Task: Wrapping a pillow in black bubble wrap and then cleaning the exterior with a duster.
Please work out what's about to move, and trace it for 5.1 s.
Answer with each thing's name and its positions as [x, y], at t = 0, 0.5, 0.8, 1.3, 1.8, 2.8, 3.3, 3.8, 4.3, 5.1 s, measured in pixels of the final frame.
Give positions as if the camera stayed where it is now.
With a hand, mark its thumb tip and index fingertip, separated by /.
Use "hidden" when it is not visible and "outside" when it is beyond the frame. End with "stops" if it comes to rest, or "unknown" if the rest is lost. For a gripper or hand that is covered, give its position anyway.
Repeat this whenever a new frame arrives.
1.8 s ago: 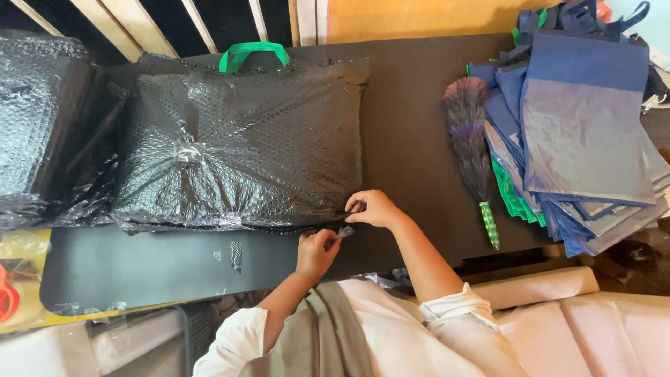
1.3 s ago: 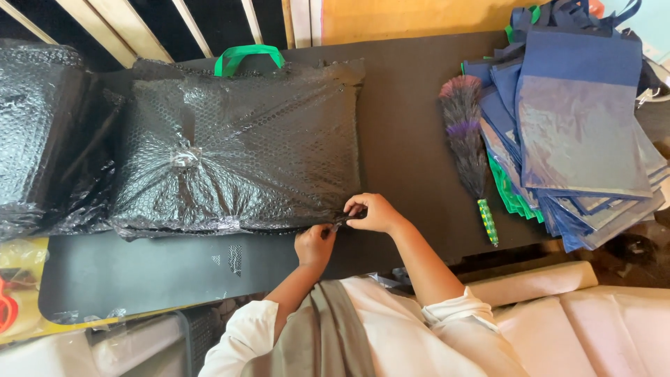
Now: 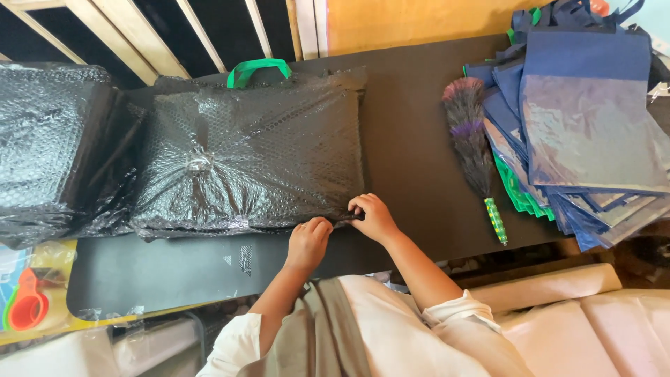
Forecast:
pillow wrapped in black bubble wrap: [251, 155] [254, 155] [253, 154] [254, 152] [256, 154] [244, 156] [247, 160] [267, 150] [301, 146] [282, 156]
left hand: [331, 227]/[328, 227] [327, 224]/[324, 228] [326, 215]/[321, 220] [325, 214]/[319, 205] [335, 230]/[338, 218] [282, 236]/[256, 219] [306, 249]/[282, 219] [295, 236]/[281, 207] [321, 267]/[319, 224] [216, 221]/[182, 205]
right hand: [348, 221]/[351, 211] [349, 222]/[351, 211] [349, 222]/[351, 210] [338, 212]/[351, 204] [341, 217]/[341, 203] [312, 168]/[310, 139] [301, 143]/[303, 120] [320, 148]/[328, 129] [373, 147]/[404, 123] [271, 257]/[263, 248]

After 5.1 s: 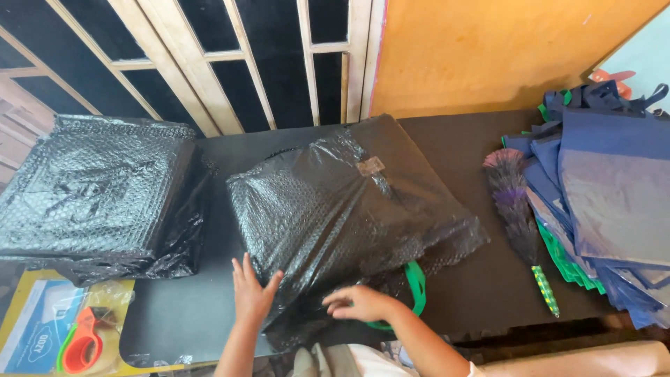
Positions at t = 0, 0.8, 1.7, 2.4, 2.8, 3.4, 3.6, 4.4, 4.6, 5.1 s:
left hand: [280, 273]/[246, 255] [287, 292]/[267, 244] [300, 267]/[298, 252] [296, 268]/[294, 264] [307, 259]/[316, 253] [333, 265]/[330, 265] [341, 278]/[339, 275] [352, 282]/[376, 261] [356, 289]/[379, 267] [357, 286]/[381, 273]
right hand: [334, 315]/[324, 304] [443, 269]/[460, 258] [372, 339]/[362, 323] [359, 287]/[360, 285] [333, 293]/[330, 293] [350, 241]/[355, 243] [382, 220]/[384, 218] [386, 273]/[397, 268] [388, 277]/[395, 270] [388, 280]/[391, 278]

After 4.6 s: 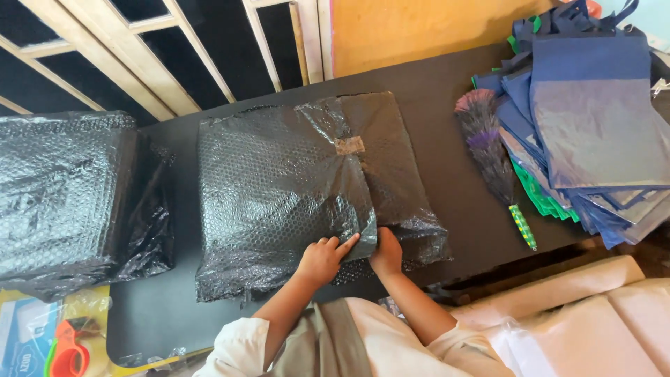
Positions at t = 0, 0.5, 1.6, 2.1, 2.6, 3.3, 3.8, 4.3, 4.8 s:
left hand: [337, 259]/[357, 235] [338, 256]/[359, 241] [297, 292]/[302, 260] [299, 275]/[306, 265] [310, 245]/[313, 245] [332, 244]/[332, 234] [336, 242]/[329, 233] [324, 237]/[326, 230] [291, 294]/[285, 291]
right hand: [367, 243]/[374, 235] [368, 246]/[371, 243] [361, 281]/[348, 248] [353, 249]/[351, 246] [353, 237]/[355, 241] [349, 251]/[355, 237] [384, 219]/[384, 217] [343, 242]/[332, 231] [324, 233]/[333, 220]

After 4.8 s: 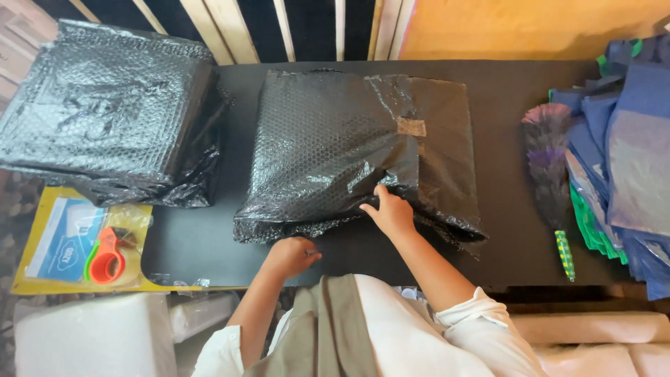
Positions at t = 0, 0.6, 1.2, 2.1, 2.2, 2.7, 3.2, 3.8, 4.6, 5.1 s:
piece of clear tape: hidden hidden hidden [225, 279] [269, 270] hidden hidden hidden hidden hidden
left hand: [318, 257]/[312, 253] [316, 237]/[321, 215] [191, 308]/[175, 313] [230, 291]/[229, 291] [271, 280]/[270, 281] [350, 231]/[349, 225] [361, 211]/[359, 216] [364, 207]/[358, 202] [355, 214]/[354, 184] [351, 202]/[350, 188]

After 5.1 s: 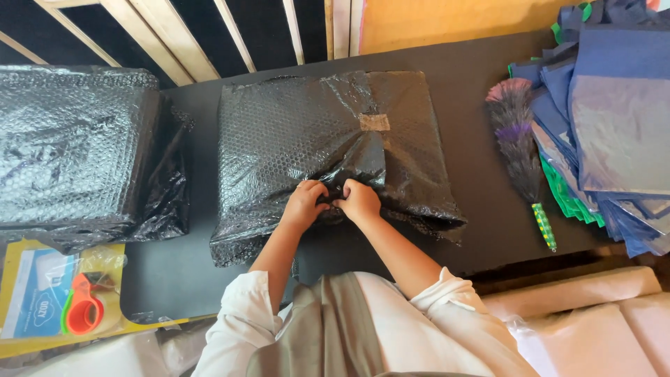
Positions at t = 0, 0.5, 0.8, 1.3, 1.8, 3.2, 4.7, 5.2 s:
left hand: [328, 208]/[325, 195] [246, 226]/[244, 224] [217, 273]/[209, 269] [223, 253]/[222, 249] [243, 267]/[239, 267] [276, 263]/[266, 251] [263, 255]/[269, 240] [261, 250]/[264, 241]
right hand: [334, 204]/[347, 198] [333, 217]/[333, 216] [330, 215]/[327, 208] [293, 266]/[285, 261] [285, 255]/[273, 243] [283, 258]/[279, 258] [269, 256]/[273, 262] [253, 239]/[252, 242]

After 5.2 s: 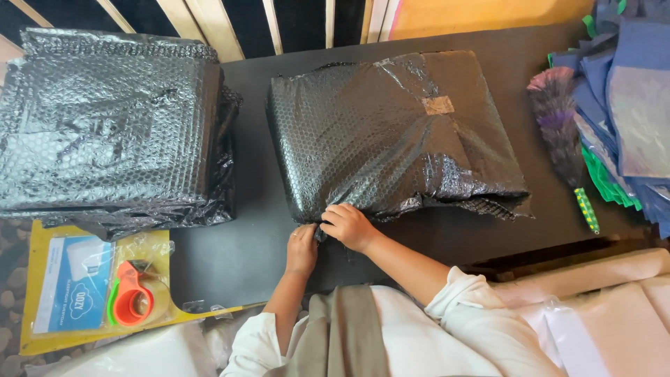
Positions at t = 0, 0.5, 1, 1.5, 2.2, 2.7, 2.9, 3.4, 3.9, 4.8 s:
piece of clear tape: hidden hidden hidden hidden [217, 311] [217, 309] [222, 313] [230, 309] [310, 225] [315, 216]
left hand: [314, 234]/[318, 225] [311, 222]/[310, 220] [312, 215]/[300, 204] [313, 214]/[302, 203] [205, 331]/[201, 335] [220, 314]/[221, 313] [220, 314]/[217, 315] [232, 307]/[230, 307] [310, 233]/[303, 232] [317, 218]/[301, 230]
right hand: [323, 220]/[320, 224] [321, 220]/[323, 216] [321, 211]/[323, 201] [322, 220]/[310, 206] [314, 207]/[310, 202] [315, 207]/[310, 202] [315, 207]/[309, 202] [317, 203]/[308, 202] [320, 197]/[307, 202] [316, 209]/[308, 203]

